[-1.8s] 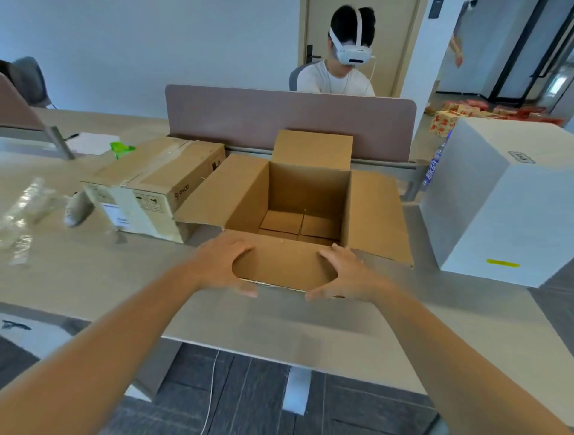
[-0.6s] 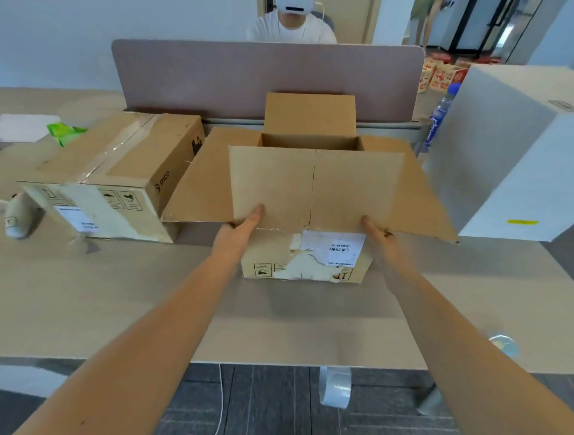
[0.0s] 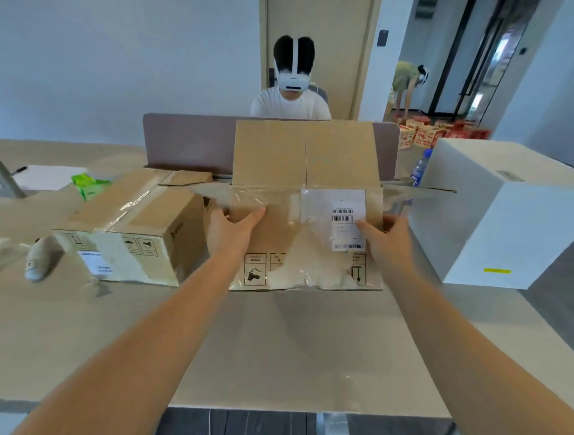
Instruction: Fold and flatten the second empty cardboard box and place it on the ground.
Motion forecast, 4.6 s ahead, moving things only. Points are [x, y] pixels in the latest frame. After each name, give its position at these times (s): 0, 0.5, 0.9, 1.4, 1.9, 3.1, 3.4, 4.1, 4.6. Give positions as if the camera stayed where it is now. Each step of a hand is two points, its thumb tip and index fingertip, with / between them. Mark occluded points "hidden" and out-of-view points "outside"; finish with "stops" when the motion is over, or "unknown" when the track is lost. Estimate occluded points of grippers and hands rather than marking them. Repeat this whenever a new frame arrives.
empty brown cardboard box: [305, 220] [304, 234] [303, 236] [303, 234] [302, 237] [302, 256] [297, 256] stops
small blue box cutter: hidden hidden hidden hidden hidden hidden hidden [487, 387] [492, 368]
left hand: [260, 204]/[235, 206] [265, 191]/[246, 179] [262, 235]/[245, 210] [261, 234]/[246, 230] [266, 207]/[241, 189] [280, 236]/[264, 223] [343, 255]/[332, 243] [452, 387]/[441, 355] [443, 359]/[435, 319]
right hand: [356, 218]/[373, 211] [344, 194]/[367, 173] [349, 230]/[358, 214] [337, 248]/[356, 243] [337, 203]/[361, 197] [335, 238]/[350, 230] [392, 256]/[405, 245] [486, 384]/[481, 358] [481, 374]/[494, 367]

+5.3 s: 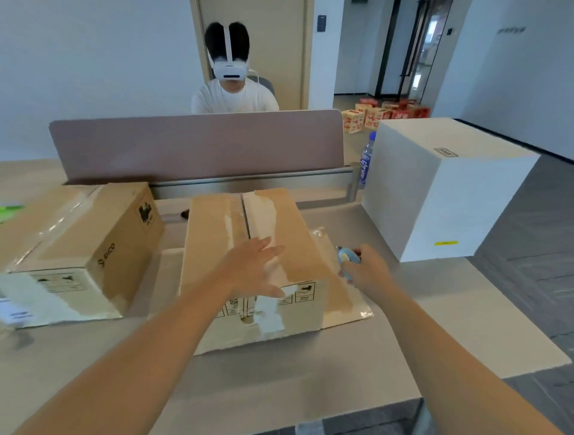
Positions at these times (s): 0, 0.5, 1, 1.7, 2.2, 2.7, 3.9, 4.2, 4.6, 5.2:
empty brown cardboard box: [251, 265] [264, 262] [287, 256] [283, 249] [280, 248] [279, 248] [283, 250] [283, 262] [294, 266] [313, 263]
small blue box cutter: [348, 256] [356, 258] [386, 248] [374, 251] [370, 258] [371, 261] [376, 270] [398, 257] [364, 220] [252, 221]
left hand: [287, 292]/[287, 240] [305, 270]/[298, 236] [367, 235]/[338, 219] [353, 239]/[350, 221] [353, 240]/[351, 221] [352, 240]/[351, 221] [357, 244]/[355, 224] [363, 237]/[353, 221] [319, 219]/[305, 205] [236, 232]/[237, 213]
right hand: [340, 262]/[344, 256] [351, 252]/[352, 259] [383, 238]/[378, 242] [374, 238]/[368, 241] [371, 246]/[364, 251] [369, 249]/[365, 256] [375, 256]/[368, 267] [401, 246]/[397, 254] [355, 212]/[355, 214] [247, 221]/[243, 212]

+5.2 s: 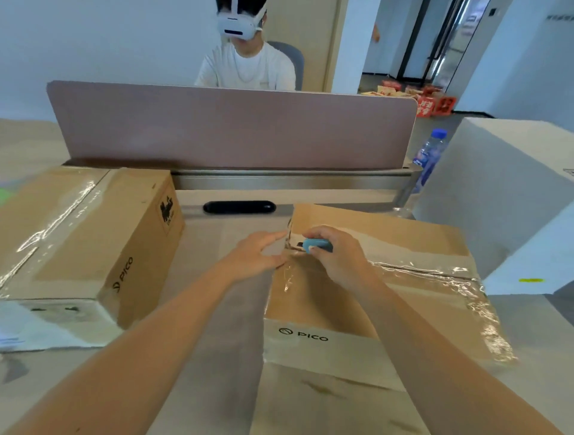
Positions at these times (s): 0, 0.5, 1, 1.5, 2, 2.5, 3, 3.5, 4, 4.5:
empty brown cardboard box: [377, 296] [373, 295] [371, 295] [370, 295] [368, 297] [370, 301] [367, 303] [369, 308] [377, 305] [382, 296]
small blue box cutter: [315, 244] [303, 244] [296, 246] [318, 251] [349, 251] [357, 256] [391, 263] [404, 268] [469, 273] [494, 276]
left hand: [291, 255]/[288, 227] [293, 260]/[298, 231] [289, 260]/[298, 231] [291, 264]/[298, 232] [300, 265]/[305, 224] [333, 285]/[333, 235] [354, 289]/[337, 249] [389, 293]/[378, 243] [408, 302]/[378, 254] [405, 292]/[386, 242]
right hand: [310, 244]/[302, 231] [301, 245]/[294, 238] [293, 247]/[287, 237] [321, 250]/[310, 244] [349, 253]/[341, 242] [361, 258]/[350, 250] [399, 268]/[384, 256] [408, 272]/[398, 256] [480, 281]/[462, 267] [497, 282]/[484, 269]

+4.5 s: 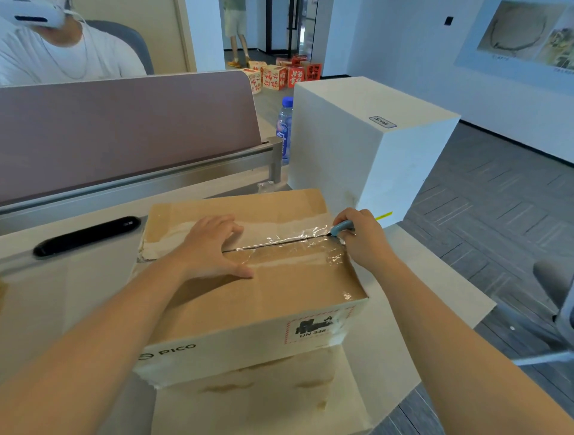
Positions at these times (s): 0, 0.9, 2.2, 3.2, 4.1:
empty brown cardboard box: [247, 287] [245, 285] [202, 314] [212, 294] [202, 313]
small blue box cutter: [342, 228] [368, 232] [316, 250] [288, 255] [276, 255]
left hand: [257, 279]/[247, 227] [278, 256]/[271, 229] [254, 291]/[193, 284] [257, 287]/[213, 271] [221, 319]/[178, 288]
right hand: [345, 233]/[334, 224] [361, 229]/[365, 223] [309, 242]/[317, 239] [281, 252]/[289, 248] [265, 254]/[265, 241]

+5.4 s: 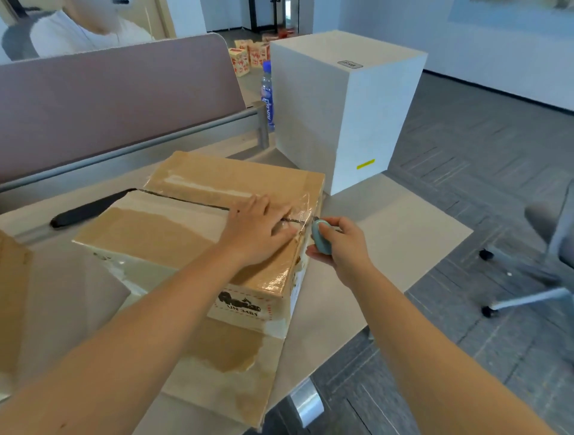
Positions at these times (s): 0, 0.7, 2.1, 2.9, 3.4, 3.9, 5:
empty brown cardboard box: [211, 242] [206, 240] [202, 237] [212, 239] [236, 235] stops
small blue box cutter: [321, 236] [317, 232] [306, 252] [350, 216] [367, 263] [368, 280] [370, 278]
left hand: [295, 224]/[291, 198] [292, 219]/[291, 195] [286, 220]/[286, 199] [316, 212]/[300, 213] [363, 273]/[345, 252] [362, 291]/[344, 270] [264, 240]/[230, 229]
right hand: [318, 224]/[317, 224] [314, 219]/[310, 218] [299, 238]/[295, 239] [349, 207]/[350, 198] [372, 258]/[365, 248] [371, 271]/[366, 257] [276, 226]/[269, 213]

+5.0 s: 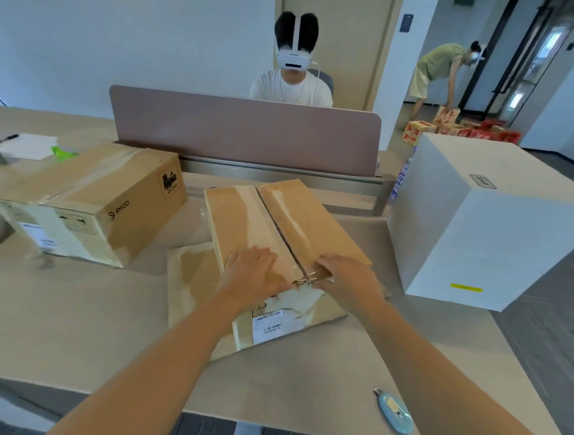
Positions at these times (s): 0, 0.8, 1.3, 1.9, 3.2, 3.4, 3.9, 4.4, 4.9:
empty brown cardboard box: [278, 265] [262, 246] [256, 243] [254, 240] [256, 237] [254, 245] [253, 238] [259, 237] [241, 236]
left hand: [292, 281]/[278, 257] [223, 258]/[240, 262] [215, 275]/[219, 264] [230, 229]/[232, 220] [214, 242]/[173, 216] [219, 244]/[188, 230] [221, 238]/[200, 205] [255, 233]/[249, 215] [228, 185]/[229, 174]
right hand: [310, 277]/[315, 264] [280, 257]/[279, 259] [269, 254]/[274, 243] [277, 234]/[277, 231] [301, 248]/[338, 226] [288, 248]/[326, 242] [273, 246]/[313, 227] [261, 229]/[283, 232] [264, 191]/[273, 188]

